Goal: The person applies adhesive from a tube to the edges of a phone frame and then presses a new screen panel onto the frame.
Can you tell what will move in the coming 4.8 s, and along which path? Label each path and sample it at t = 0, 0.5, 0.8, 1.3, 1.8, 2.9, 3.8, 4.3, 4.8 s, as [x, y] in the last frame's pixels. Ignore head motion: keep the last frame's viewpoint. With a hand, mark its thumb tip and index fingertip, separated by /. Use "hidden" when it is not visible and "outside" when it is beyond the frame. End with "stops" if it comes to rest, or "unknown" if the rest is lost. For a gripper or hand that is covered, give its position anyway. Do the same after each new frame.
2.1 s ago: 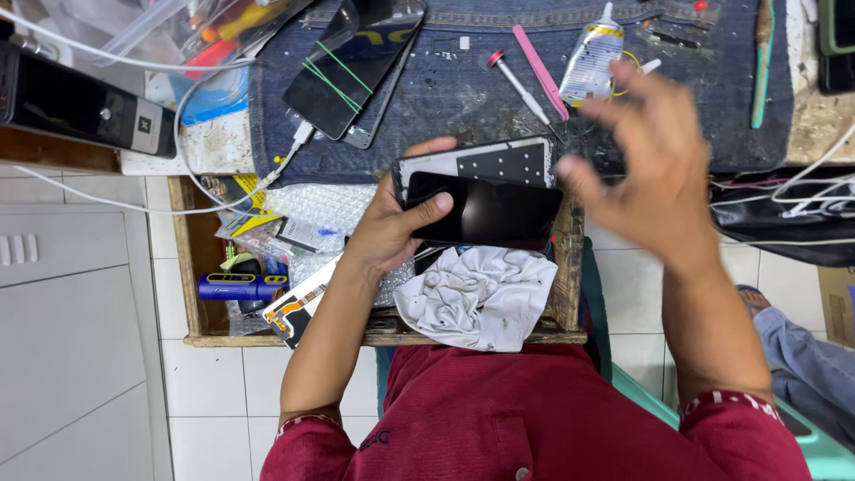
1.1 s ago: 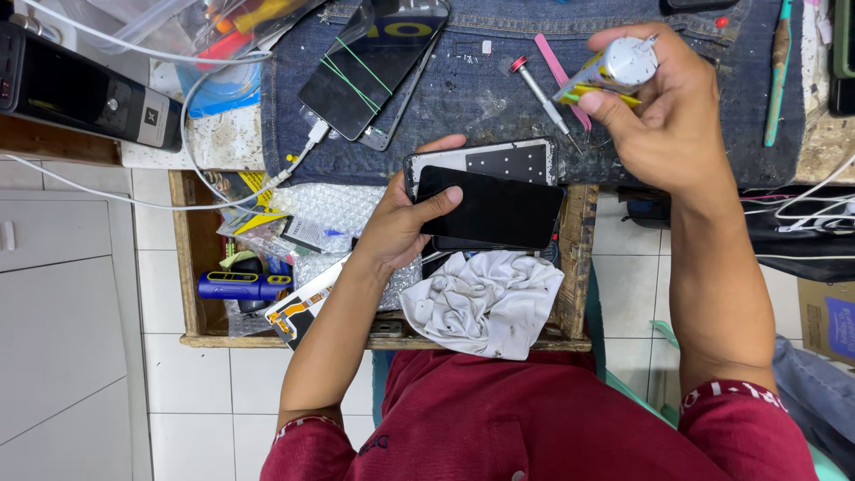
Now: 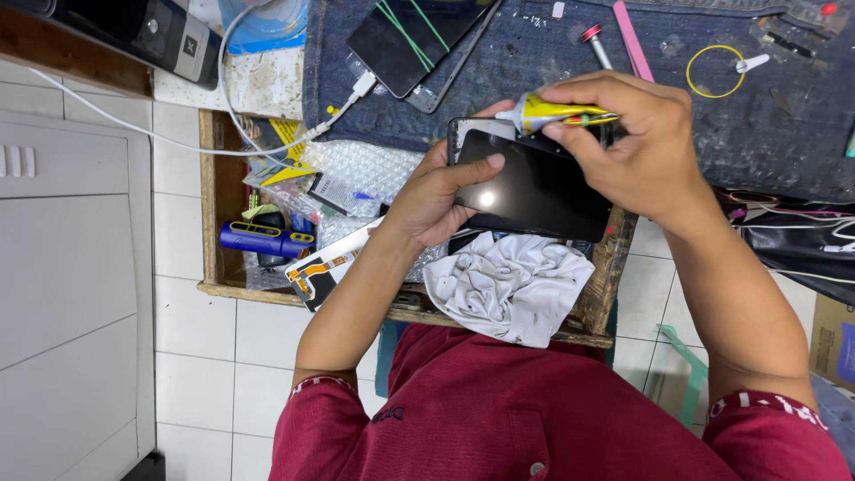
yellow and silver adhesive tube: [561, 114] [503, 109] [504, 109] [506, 110] [508, 112] [519, 112] [584, 283] [708, 203] [738, 288]
white cloth rag: [509, 285] [509, 285] [509, 285] [509, 285] [509, 285] [509, 285] [505, 288] [672, 192] [563, 239]
left hand: [499, 163]/[508, 108] [491, 155]/[494, 135] [491, 155]/[493, 137] [493, 155]/[493, 137] [493, 154]/[489, 136] [495, 158]/[501, 134] [501, 166]/[509, 112] [501, 168]/[513, 114] [508, 175]/[519, 117]
right hand: [557, 126]/[558, 101] [515, 117]/[503, 97] [517, 115]/[504, 96] [518, 118]/[506, 96] [515, 118]/[510, 101] [527, 116]/[527, 106] [586, 296]/[593, 274] [712, 220]/[738, 204] [724, 286]/[738, 267]

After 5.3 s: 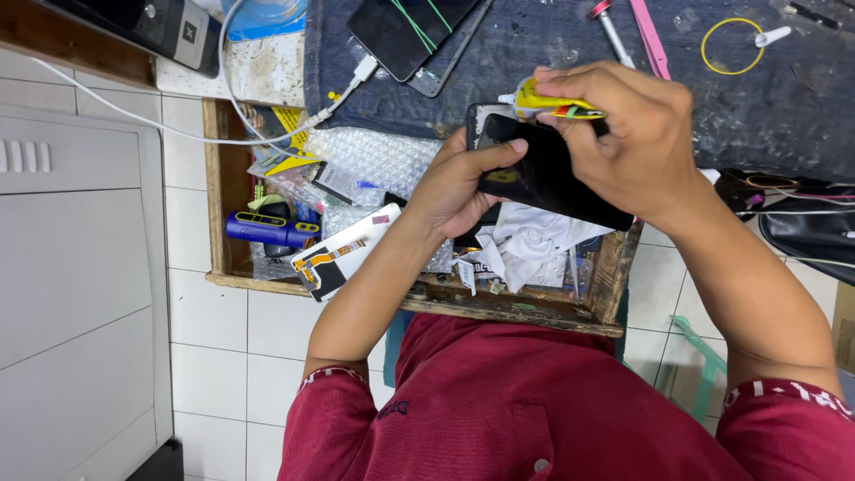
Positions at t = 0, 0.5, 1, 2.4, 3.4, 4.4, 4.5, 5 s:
yellow and silver adhesive tube: [553, 103] [522, 101] [516, 101] [544, 98] [832, 123] [573, 108] [573, 105] [566, 110]
left hand: [520, 145]/[527, 118] [517, 143]/[521, 124] [518, 142]/[522, 121] [519, 142]/[516, 128] [529, 154]/[542, 102] [525, 148]/[532, 116] stops
right hand: [562, 107]/[552, 87] [538, 106]/[526, 86] [544, 103]/[527, 83] [574, 104]/[557, 89] [819, 128]/[854, 121] [567, 110]/[572, 98] stops

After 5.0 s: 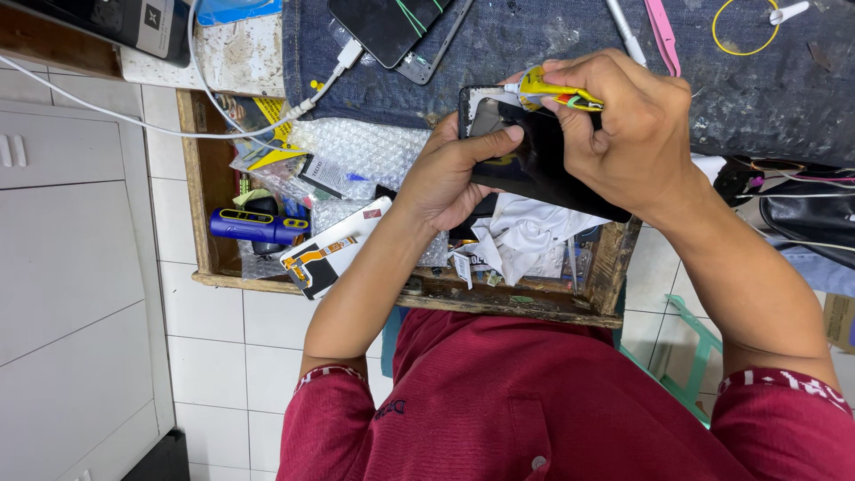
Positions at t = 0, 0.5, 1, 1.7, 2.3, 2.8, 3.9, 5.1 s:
yellow and silver adhesive tube: [556, 92] [565, 91] [576, 90] [593, 90] [606, 91] [609, 91] [638, 92] [681, 96]
left hand: [515, 133]/[518, 103] [518, 137]/[526, 80] [518, 138]/[527, 76] [519, 138]/[529, 78] [519, 137]/[528, 80] stops
right hand: [556, 89]/[563, 83] [565, 90]/[569, 85] [576, 89]/[580, 84] [594, 87]/[598, 82] [609, 89]/[610, 78] [607, 89]/[614, 81] [634, 89]/[638, 82] [677, 94]/[690, 96]

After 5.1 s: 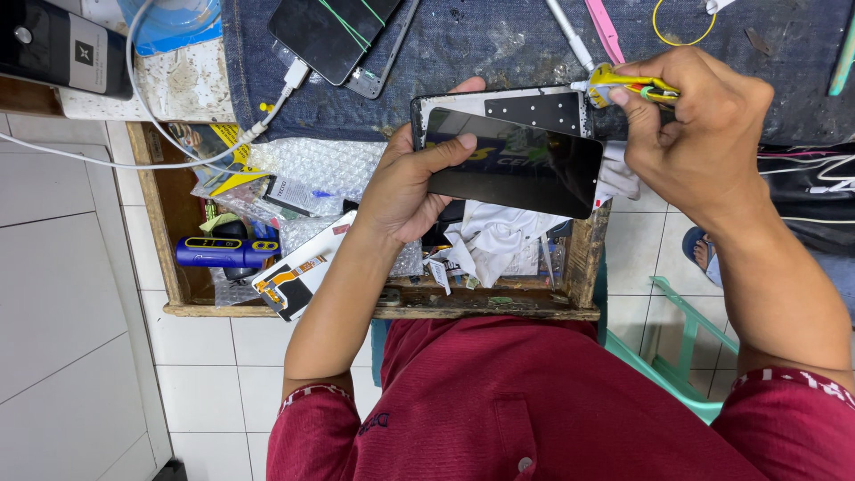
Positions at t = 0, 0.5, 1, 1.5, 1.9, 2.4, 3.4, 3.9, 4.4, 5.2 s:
phone frame with loose black screen panel: [508, 152] [507, 153] [512, 160] [517, 163] [518, 162] [506, 158] [524, 179] [488, 221] [487, 194] [502, 192]
yellow and silver adhesive tube: [629, 87] [645, 88] [654, 98] [658, 116] [656, 126] [751, 78] [782, 30] stops
left hand: [473, 142]/[478, 86] [474, 145]/[478, 92] [493, 166]/[479, 96] [504, 170]/[486, 106] [501, 172]/[483, 106] [477, 160]/[463, 95] [511, 198]/[497, 123] [538, 302]/[504, 141] [521, 213]/[532, 147] [512, 200]/[555, 172]
right hand: [626, 84]/[638, 86] [644, 83]/[651, 87] [644, 94]/[657, 92] [642, 111]/[664, 110] [637, 119]/[660, 120] [733, 96]/[754, 86] [545, 207]/[580, 143] [494, 270]/[549, 194] [740, 146]/[776, 107] [811, 10]/outside

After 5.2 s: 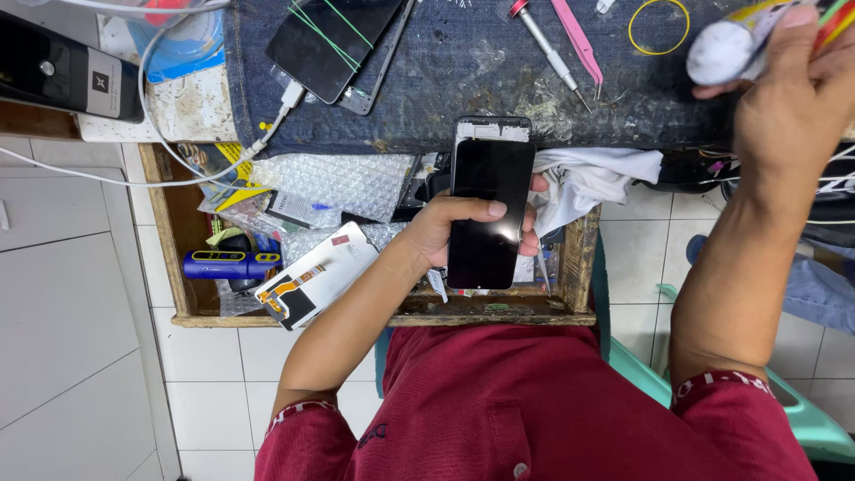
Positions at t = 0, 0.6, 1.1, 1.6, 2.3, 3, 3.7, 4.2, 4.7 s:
yellow and silver adhesive tube: [751, 40] [534, 104] [509, 105] [502, 109] [518, 108] [544, 113] [572, 117] [585, 120] [743, 62]
left hand: [497, 212]/[541, 184] [501, 209]/[543, 189] [498, 208]/[544, 190] [497, 205]/[544, 191] [499, 202]/[543, 190] [501, 205]/[541, 193] [505, 213]/[537, 191] [510, 218]/[533, 188] [508, 232]/[539, 195]
right hand: [781, 24]/[776, 13] [539, 101]/[527, 86] [535, 97]/[509, 91] [530, 96]/[509, 98] [553, 99]/[529, 95] [572, 105]/[549, 102] [603, 114]/[579, 102] [614, 123]/[589, 103] [733, 77]/[764, 60]

